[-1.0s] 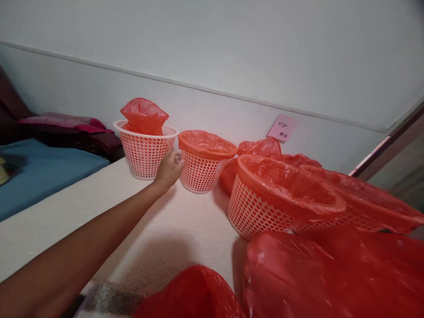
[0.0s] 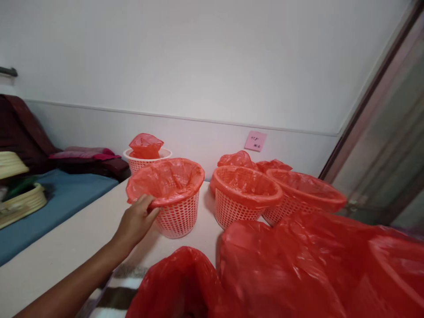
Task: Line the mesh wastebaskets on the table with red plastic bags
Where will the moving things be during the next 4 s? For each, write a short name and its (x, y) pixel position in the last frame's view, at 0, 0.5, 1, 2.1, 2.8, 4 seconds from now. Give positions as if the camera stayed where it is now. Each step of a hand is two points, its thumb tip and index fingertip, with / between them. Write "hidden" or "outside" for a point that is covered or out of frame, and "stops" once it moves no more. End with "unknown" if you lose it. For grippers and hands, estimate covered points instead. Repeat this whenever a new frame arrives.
pink mesh wastebasket: (172, 207) (166, 242) (174, 252) (175, 250) (179, 253) (191, 273)
red plastic liner bag: (167, 181) (165, 213) (175, 213) (176, 211) (177, 210) (183, 211)
left hand: (158, 206)/(153, 211) (141, 271)/(146, 267) (147, 277)/(154, 255) outside/(145, 313) (125, 250)/(131, 251) (175, 264)/(178, 265)

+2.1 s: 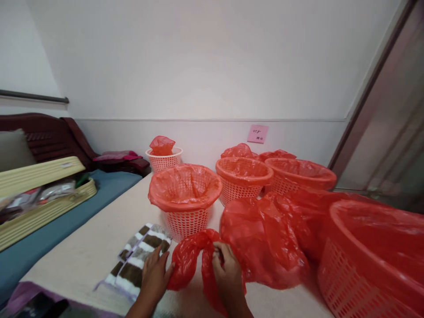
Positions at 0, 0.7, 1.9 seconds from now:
left hand: (172, 264)/(170, 254) (157, 202)/(160, 203) (184, 206)/(186, 207)
right hand: (217, 254)/(212, 248) (234, 247)/(231, 239) (210, 257)/(206, 256)

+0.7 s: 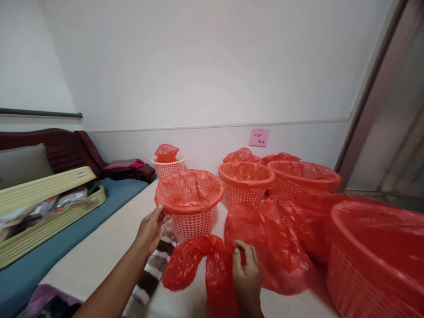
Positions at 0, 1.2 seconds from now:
left hand: (163, 207)/(165, 208) (187, 210)/(189, 210)
right hand: (237, 249)/(234, 242) (215, 260)/(210, 259)

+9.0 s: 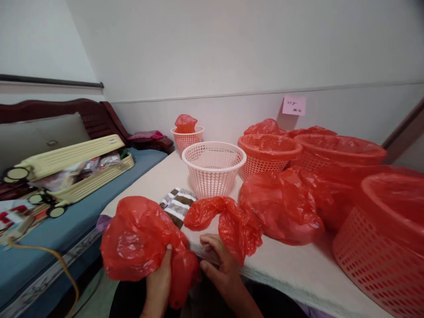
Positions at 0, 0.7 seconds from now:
red plastic liner bag: (147, 246) (140, 251)
left hand: (167, 242)/(158, 236) (156, 236)/(150, 233)
right hand: (201, 265)/(199, 245) (202, 269)/(198, 266)

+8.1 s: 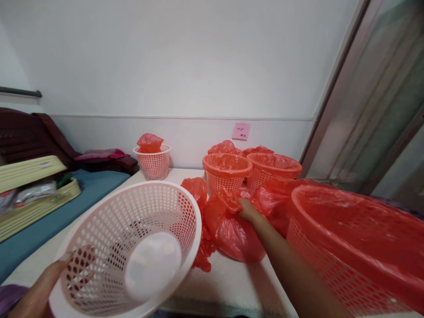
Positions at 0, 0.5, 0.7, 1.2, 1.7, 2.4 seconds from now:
pink mesh wastebasket: hidden (134, 250) (134, 250) (135, 251) (124, 287) (134, 268)
large filled red plastic bag: hidden (234, 215) (238, 204) (209, 162) (123, 215) (131, 245)

